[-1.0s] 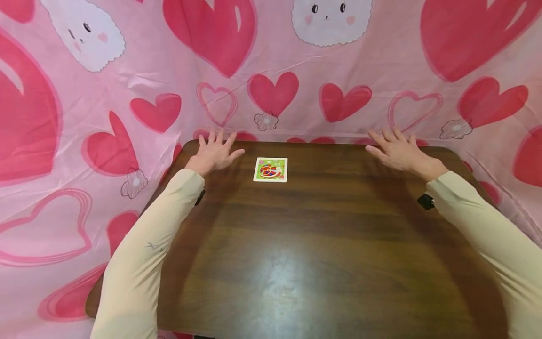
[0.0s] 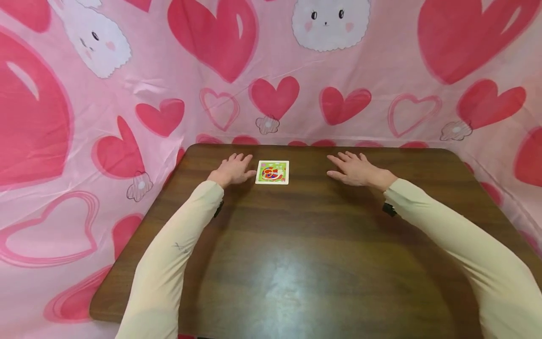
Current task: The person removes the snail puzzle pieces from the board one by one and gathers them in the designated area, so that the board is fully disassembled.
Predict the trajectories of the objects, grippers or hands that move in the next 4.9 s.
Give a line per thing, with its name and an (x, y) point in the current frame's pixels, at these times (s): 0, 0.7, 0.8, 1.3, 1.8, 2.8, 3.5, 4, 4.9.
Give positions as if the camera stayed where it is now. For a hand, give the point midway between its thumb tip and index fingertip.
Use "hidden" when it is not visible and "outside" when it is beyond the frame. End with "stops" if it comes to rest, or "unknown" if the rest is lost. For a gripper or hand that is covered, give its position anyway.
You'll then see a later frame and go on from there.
snail puzzle board: (273, 172) (274, 173) (273, 172) (279, 176) (284, 179) (307, 189) (318, 192) stops
green and pink corner puzzle piece: (264, 165) (265, 165) (265, 165) (270, 168) (275, 171) (297, 180) (308, 183) stops
green edge puzzle piece: (273, 165) (274, 165) (274, 165) (279, 168) (285, 171) (307, 180) (317, 183) stops
green corner puzzle piece: (282, 165) (282, 165) (283, 165) (288, 169) (293, 172) (317, 181) (326, 184) stops
red and green puzzle piece: (263, 171) (265, 172) (265, 172) (269, 175) (275, 178) (299, 189) (309, 191) stops
left hand: (253, 164) (259, 173) (261, 174) (266, 182) (270, 188) (293, 200) (303, 202) (305, 194) (305, 190)
right hand: (330, 165) (310, 174) (307, 175) (302, 179) unknown

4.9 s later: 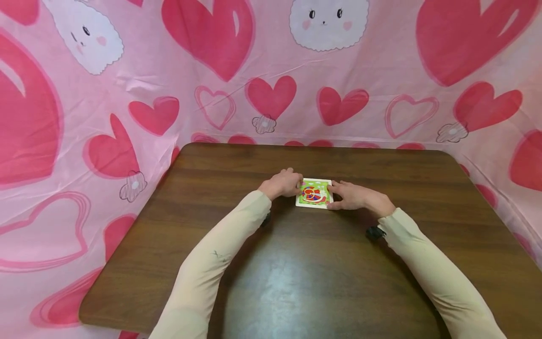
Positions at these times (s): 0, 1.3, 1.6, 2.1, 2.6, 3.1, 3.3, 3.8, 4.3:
green and pink corner puzzle piece: (305, 185) (305, 185) (306, 184) (305, 183) (301, 180) (286, 173) (283, 173) (269, 180) (261, 183)
left hand: (301, 190) (303, 183) (305, 182) (307, 180) (300, 173) (289, 170) (285, 170) (270, 176) (261, 179)

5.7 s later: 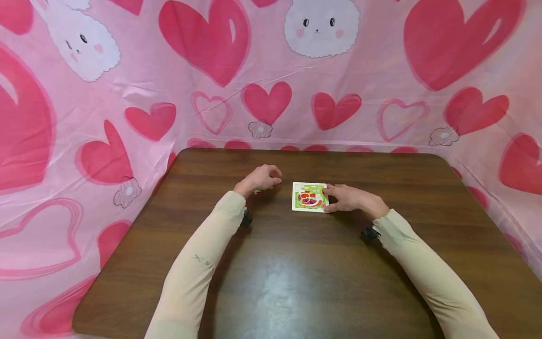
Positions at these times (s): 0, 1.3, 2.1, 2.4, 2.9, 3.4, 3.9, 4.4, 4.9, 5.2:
green edge puzzle piece: (310, 188) (310, 188) (310, 188) (310, 188) (310, 189) (310, 188) (310, 188) (305, 182) (292, 181) (285, 183)
left hand: (280, 180) (306, 187) (308, 191) (308, 190) (308, 189) (308, 189) (308, 187) (303, 182) (290, 181) (282, 181)

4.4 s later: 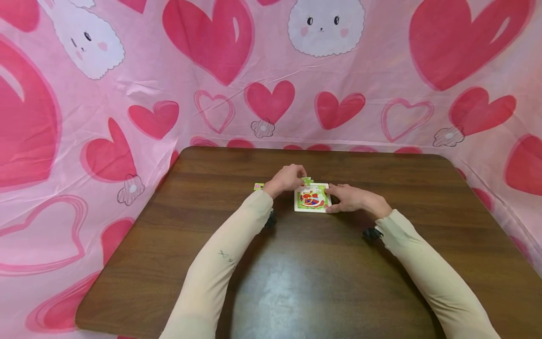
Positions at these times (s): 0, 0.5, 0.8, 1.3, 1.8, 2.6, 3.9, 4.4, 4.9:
green edge puzzle piece: (307, 182) (295, 181) (288, 182) (278, 186) stops
left hand: (305, 181) (293, 180) (284, 180) (276, 183) (273, 184) (286, 178) (319, 184) (319, 189) (319, 190)

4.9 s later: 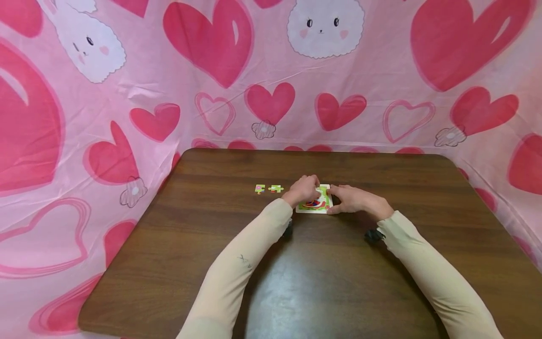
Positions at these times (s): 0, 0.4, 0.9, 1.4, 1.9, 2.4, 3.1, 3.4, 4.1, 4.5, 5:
green corner puzzle piece: (323, 190) (323, 189) (323, 189) (324, 188) (315, 184) (297, 184) (290, 187) stops
left hand: (320, 191) (320, 191) (320, 187) (321, 185) (314, 179) (296, 179) (288, 184) (287, 182) (294, 188) (304, 192) (305, 199)

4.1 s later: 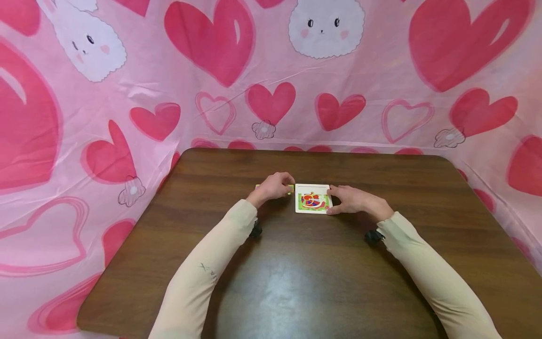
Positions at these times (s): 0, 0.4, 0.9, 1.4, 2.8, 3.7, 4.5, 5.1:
red and green puzzle piece: (305, 198) (305, 198) (305, 198) (305, 199) (305, 192) (285, 188) (264, 198) (262, 199)
left hand: (294, 188) (304, 192) (305, 199) (304, 200) (307, 189) (286, 187) (268, 195) (266, 198)

